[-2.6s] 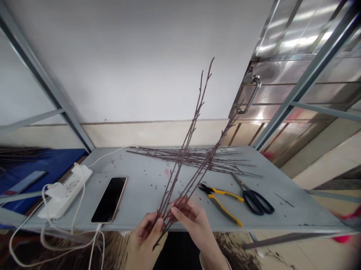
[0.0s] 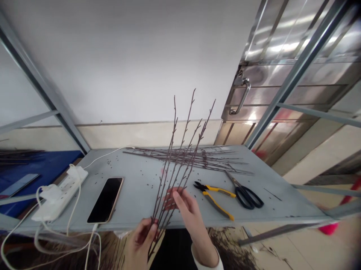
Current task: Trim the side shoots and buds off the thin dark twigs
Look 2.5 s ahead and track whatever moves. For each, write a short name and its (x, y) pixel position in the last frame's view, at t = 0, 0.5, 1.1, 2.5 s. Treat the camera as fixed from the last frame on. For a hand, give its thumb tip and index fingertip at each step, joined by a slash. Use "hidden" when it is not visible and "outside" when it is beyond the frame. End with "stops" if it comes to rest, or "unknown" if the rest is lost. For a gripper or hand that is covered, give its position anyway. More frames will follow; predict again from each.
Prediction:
thin dark budded twig branch: (177, 165) (182, 165) (179, 163) (167, 171)
left hand: (156, 225)/(153, 222) (157, 231)/(152, 227) (160, 217)/(159, 215) (143, 246)/(148, 230)
right hand: (174, 192)/(169, 196) (172, 194)/(169, 202) (174, 198)/(170, 190) (196, 216)/(190, 208)

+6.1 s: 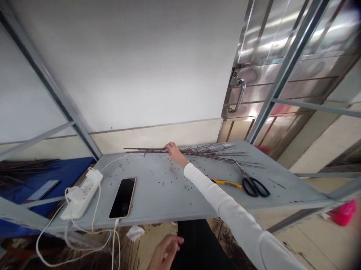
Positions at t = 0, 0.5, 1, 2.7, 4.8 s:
bundle of dark twigs: (189, 152) (170, 124) (165, 164) (237, 182) (259, 220)
left hand: (176, 233)/(182, 235) (166, 184)/(170, 181) (149, 174)/(164, 171) (197, 245)/(197, 233) (172, 242)/(176, 234)
right hand: (169, 149)/(164, 149) (169, 118)/(163, 119) (177, 157)/(165, 160) (224, 228)/(219, 232) unknown

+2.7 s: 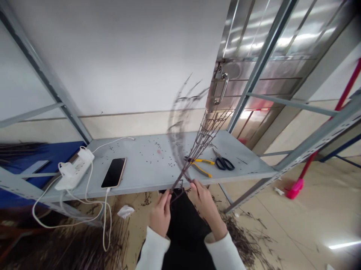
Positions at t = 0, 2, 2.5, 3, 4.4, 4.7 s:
bundle of dark twigs: (200, 146) (207, 165) (182, 131) (190, 134) stops
dark twig branch with curved side shoots: (179, 131) hidden hidden hidden (188, 117) (186, 122)
left hand: (172, 197)/(173, 191) (153, 195)/(157, 191) (160, 135)/(160, 134) (192, 169)/(199, 169) (173, 166)/(175, 164) (179, 172)/(179, 173)

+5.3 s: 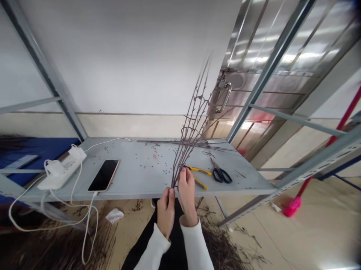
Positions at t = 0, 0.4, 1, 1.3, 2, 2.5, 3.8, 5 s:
dark twig branch with curved side shoots: (191, 129) (187, 124) (157, 111) (163, 129) (176, 128) (194, 123) (180, 142) (174, 150)
left hand: (173, 189)/(175, 199) (168, 191)/(170, 200) (159, 185)/(160, 198) (159, 184)/(159, 194) unknown
right hand: (182, 168)/(181, 177) (178, 170)/(178, 183) (174, 175)/(172, 180) (167, 186)/(162, 171) (163, 184)/(166, 195) (165, 190)/(172, 200) (172, 193)/(172, 203) (168, 190)/(169, 197)

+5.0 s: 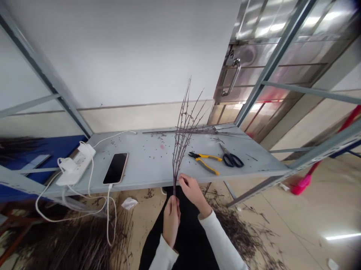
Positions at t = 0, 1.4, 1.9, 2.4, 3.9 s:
dark twig branch with curved side shoots: (183, 139) (167, 149) (174, 146) (180, 142) (172, 149)
right hand: (180, 178)/(182, 185) (259, 213)/(268, 212) (183, 189)/(179, 183) (169, 171)/(160, 178) (179, 150)/(176, 154)

